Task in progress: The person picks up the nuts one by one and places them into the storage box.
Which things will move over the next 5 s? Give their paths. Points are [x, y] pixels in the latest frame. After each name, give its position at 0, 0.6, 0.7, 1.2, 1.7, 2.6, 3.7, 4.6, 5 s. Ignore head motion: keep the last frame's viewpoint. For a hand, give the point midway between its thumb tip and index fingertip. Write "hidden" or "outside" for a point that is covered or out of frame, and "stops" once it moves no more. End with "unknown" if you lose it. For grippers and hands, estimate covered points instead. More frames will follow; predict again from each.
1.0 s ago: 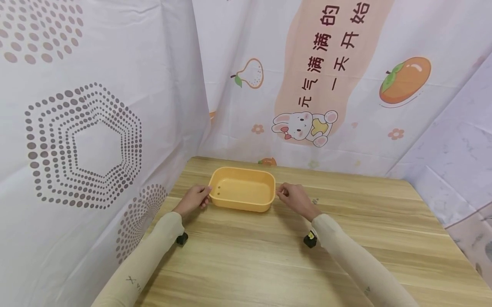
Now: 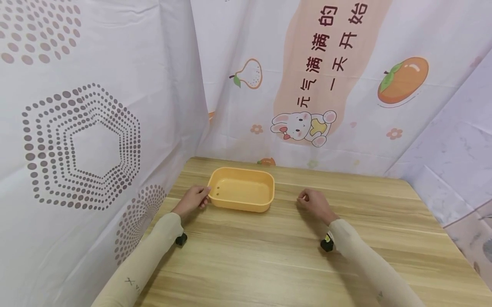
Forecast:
right hand: [298, 201] [307, 205] [308, 205] [314, 204] [317, 205] [314, 205] [316, 206] stops

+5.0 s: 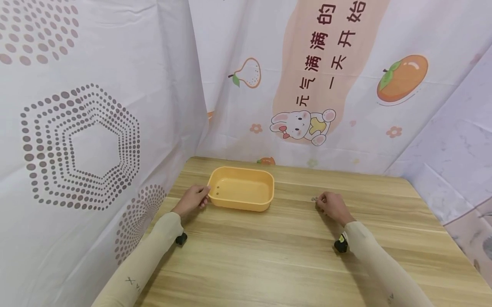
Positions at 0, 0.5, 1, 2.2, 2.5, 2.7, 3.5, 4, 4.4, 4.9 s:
small metal nut: hidden hidden [314, 201] [306, 199] [303, 198] [302, 198] [295, 197] [290, 196] [286, 195] [281, 193]
right hand: [319, 204] [317, 202] [315, 201] [306, 199] [303, 199] [302, 199] [294, 197] [289, 197] [285, 195] [280, 195]

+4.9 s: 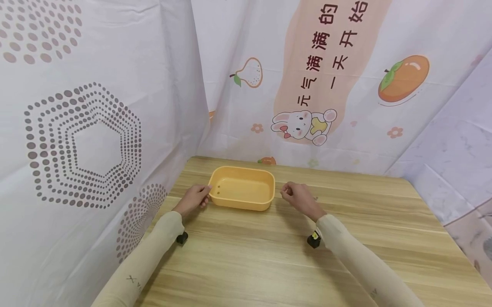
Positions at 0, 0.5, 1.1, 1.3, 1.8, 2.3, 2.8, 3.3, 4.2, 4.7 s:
small metal nut: [281, 193] [277, 193] [274, 192] [273, 192] [251, 194] [229, 196] stops
right hand: [280, 194] [276, 194] [272, 195] [272, 195] [271, 195] [273, 195] [287, 198] [299, 198] [315, 201] [315, 202]

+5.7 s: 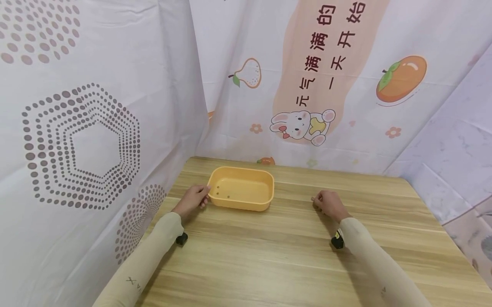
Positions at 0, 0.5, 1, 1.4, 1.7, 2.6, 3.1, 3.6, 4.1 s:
small metal nut: hidden hidden hidden [313, 201] [312, 201] [310, 199] [307, 197] [304, 196] [300, 196]
right hand: [316, 204] [317, 203] [314, 202] [314, 201] [313, 201] [310, 199] [307, 198] [304, 198] [300, 198]

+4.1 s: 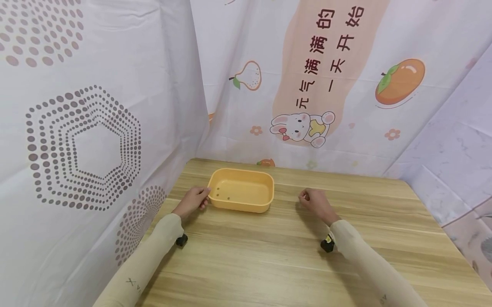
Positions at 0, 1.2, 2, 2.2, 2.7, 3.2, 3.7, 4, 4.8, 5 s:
small metal nut: [300, 198] [292, 198] [288, 197] [286, 197] [282, 195] [276, 195] [273, 194] [272, 192] [219, 195] [219, 195]
right hand: [300, 199] [291, 200] [286, 199] [284, 198] [281, 198] [275, 197] [273, 197] [272, 196] [274, 197] [277, 198]

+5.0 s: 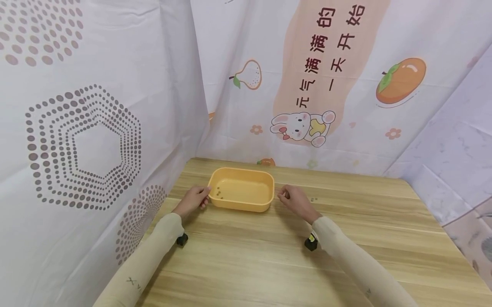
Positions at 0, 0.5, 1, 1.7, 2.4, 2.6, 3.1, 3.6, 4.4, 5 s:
right hand: [277, 198] [288, 198] [299, 199] [311, 199] stops

